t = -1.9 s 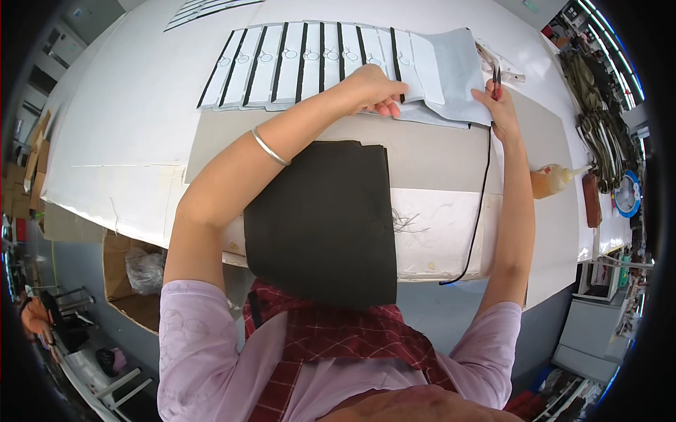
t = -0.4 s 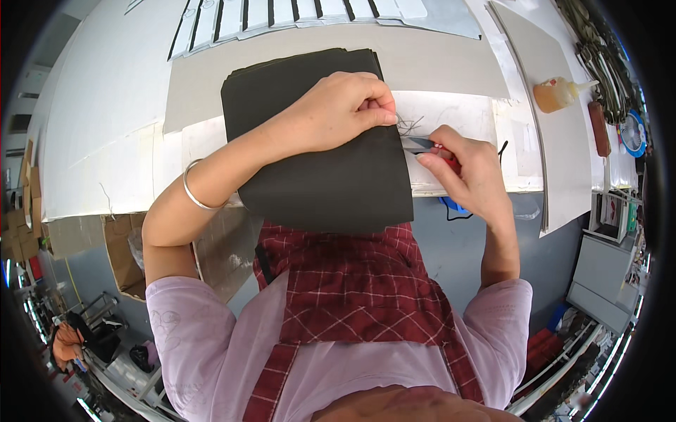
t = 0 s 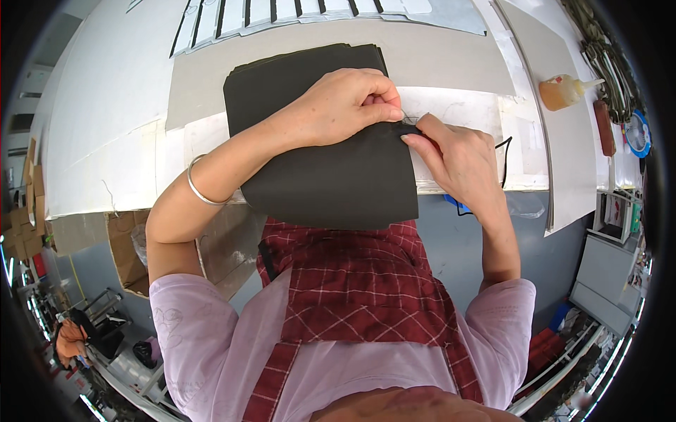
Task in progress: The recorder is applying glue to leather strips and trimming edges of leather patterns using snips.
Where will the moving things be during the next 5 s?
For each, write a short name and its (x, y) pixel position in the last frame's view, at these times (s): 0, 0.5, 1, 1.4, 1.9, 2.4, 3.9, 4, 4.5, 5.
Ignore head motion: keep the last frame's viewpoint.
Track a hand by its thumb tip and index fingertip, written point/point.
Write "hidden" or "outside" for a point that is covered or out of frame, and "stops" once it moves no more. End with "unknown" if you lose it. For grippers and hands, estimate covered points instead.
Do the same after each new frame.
red-handled thread snips: (423, 133) (441, 154) (414, 223) (407, 229) (441, 130) (511, 113) (311, 195) stops
black leather panel with pale backing: (325, 160) (325, 160) (325, 160) (307, 147) (309, 147) outside (323, 131) stops
left hand: (398, 114)/(385, 112) (355, 101)/(345, 102) (209, 184)/(210, 184) (401, 148)/(358, 159) (376, 96)/(353, 127) unknown
right hand: (407, 139)/(428, 138) (416, 165)/(433, 151) (384, 223)/(422, 166) (369, 234)/(403, 167) (388, 144)/(425, 142) (483, 99)/(482, 96) (327, 181)/(326, 178) (328, 182)/(327, 179) (326, 179)/(324, 178) (317, 179)/(325, 180)

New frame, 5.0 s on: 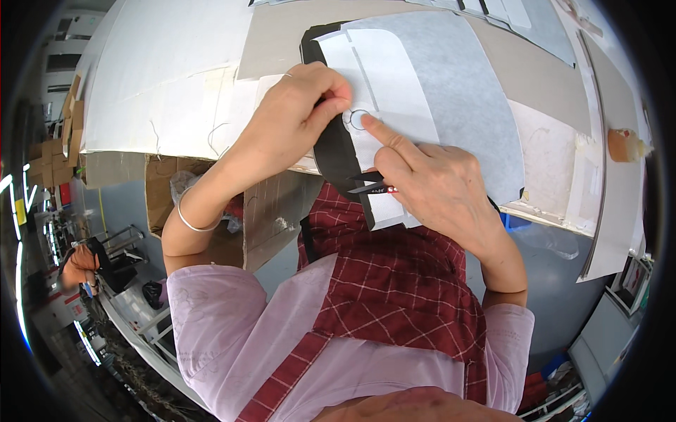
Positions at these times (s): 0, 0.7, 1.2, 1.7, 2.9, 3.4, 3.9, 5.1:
red-handled thread snips: (381, 185) (381, 186) (380, 186) (380, 187) (382, 188) (389, 182) (416, 100) (522, 86)
black leather panel with pale backing: (423, 118) (423, 118) (424, 117) (423, 118) (421, 118) (420, 119) (409, 128) (433, 113)
left hand: (339, 107)/(338, 100) (339, 106)/(337, 99) (342, 107)/(344, 100) (343, 106)/(341, 101) (330, 103)/(323, 100) (325, 119)/(316, 103) (337, 95)/(332, 88) (323, 185)/(328, 200)
right hand: (395, 166)/(404, 170) (395, 166)/(404, 170) (395, 167)/(404, 172) (399, 172)/(406, 172) (395, 173)/(407, 174) (397, 171)/(403, 168) (393, 120)/(424, 102) (495, 94)/(520, 98)

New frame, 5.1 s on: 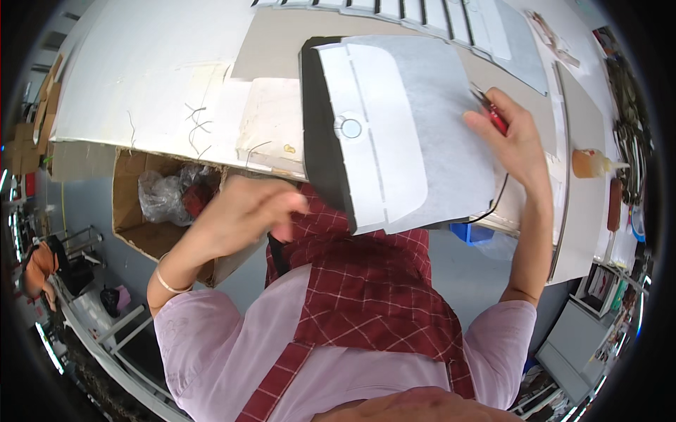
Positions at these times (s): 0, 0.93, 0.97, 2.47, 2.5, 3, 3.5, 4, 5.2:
red-handled thread snips: (492, 112) (599, 85) (594, 80) (524, 146) stops
amber glue squeeze bottle: (590, 164) (590, 164) (590, 164) (595, 163) (595, 164) hidden hidden hidden (562, 9)
black leather panel with pale backing: (407, 132) (584, 67) (568, 49) (511, 43) stops
left hand: (298, 195)/(299, 211) (578, 10)/(557, 14) (561, 14)/(541, 19) (472, 44)/(476, 30) (472, 44)/(476, 31) (472, 45)/(477, 30) (474, 47)/(479, 33) (477, 47)/(483, 33) (494, 75)/(478, 39)
right hand: (467, 118)/(489, 122) (558, 65)/(556, 66) (562, 61)/(566, 70) (570, 154)/(572, 146) (572, 155)/(574, 147) unknown

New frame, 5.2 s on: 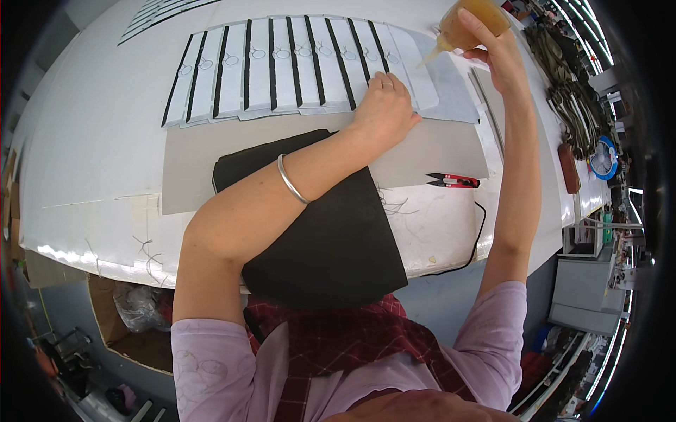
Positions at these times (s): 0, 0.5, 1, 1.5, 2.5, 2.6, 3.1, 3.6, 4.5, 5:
amber glue squeeze bottle: (472, 23) (473, 25) (471, 27) (472, 30) (457, 47) (457, 47) (457, 48) (457, 48) (454, 45) (479, 39)
left hand: (413, 116)/(391, 85) (414, 116)/(389, 86) (414, 117)/(390, 86) (413, 116)/(390, 84) (414, 116)/(391, 82) (413, 116)/(390, 82) (413, 117)/(389, 83) (414, 116)/(388, 87) (414, 115)/(389, 86) (401, 123)/(370, 94)
right hand: (457, 12)/(461, 13) (464, 12)/(463, 14) (468, 13)/(463, 17) (467, 16)/(462, 20) (452, 38)/(452, 38) (451, 39)/(451, 38) (454, 39)/(452, 37) (452, 39)/(451, 39) (451, 37)/(449, 36) (488, 33)/(473, 27)

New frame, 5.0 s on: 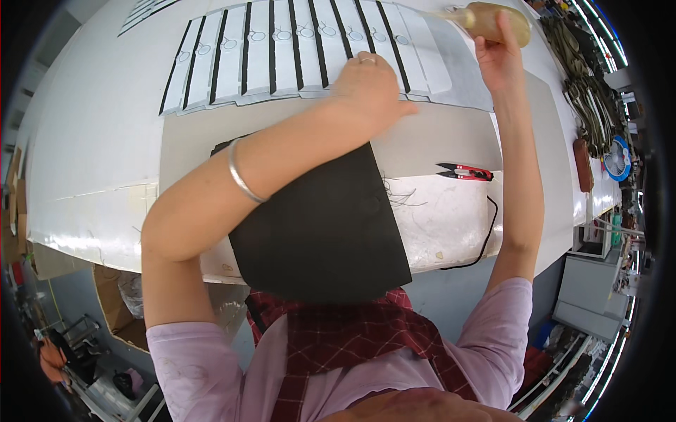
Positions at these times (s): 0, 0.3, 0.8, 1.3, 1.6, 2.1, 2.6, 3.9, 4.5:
amber glue squeeze bottle: (493, 22) (455, 15) (449, 14) (448, 9) (453, 11) (445, 14) (478, 19) (438, 7) (429, 9)
left hand: (409, 107)/(377, 76) (392, 111)/(376, 67) unknown
right hand: (502, 16)/(486, 9) (450, 7)/(448, 10) (442, 9)/(443, 6) (437, 1)/(439, 3) (483, 16)/(461, 4) (440, 3)/(436, 6) (477, 11)/(473, 11) outside outside/(423, 1)

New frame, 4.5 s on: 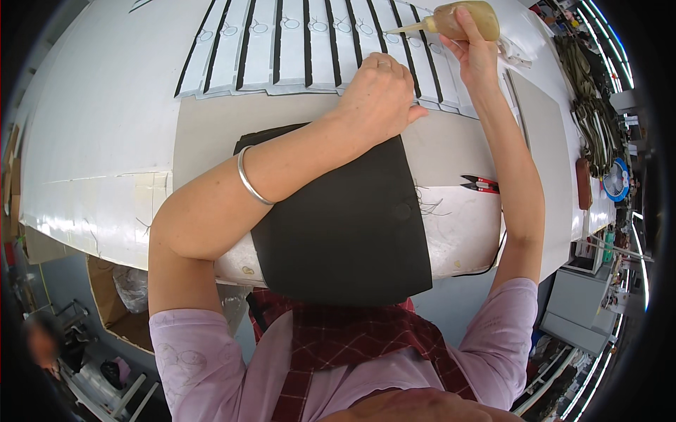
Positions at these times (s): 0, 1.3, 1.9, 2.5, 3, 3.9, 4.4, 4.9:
amber glue squeeze bottle: (464, 21) (450, 6) (442, 7) (435, 4) outside outside outside outside
left hand: (416, 112)/(388, 84) (406, 112)/(370, 89) (406, 111)/(370, 90) (407, 110)/(370, 87) (405, 109)/(363, 80) (404, 106)/(363, 65) (401, 105)/(369, 57) (399, 104)/(369, 58)
right hand: (462, 10)/(458, 12) outside outside (473, 10)/outside outside outside outside outside

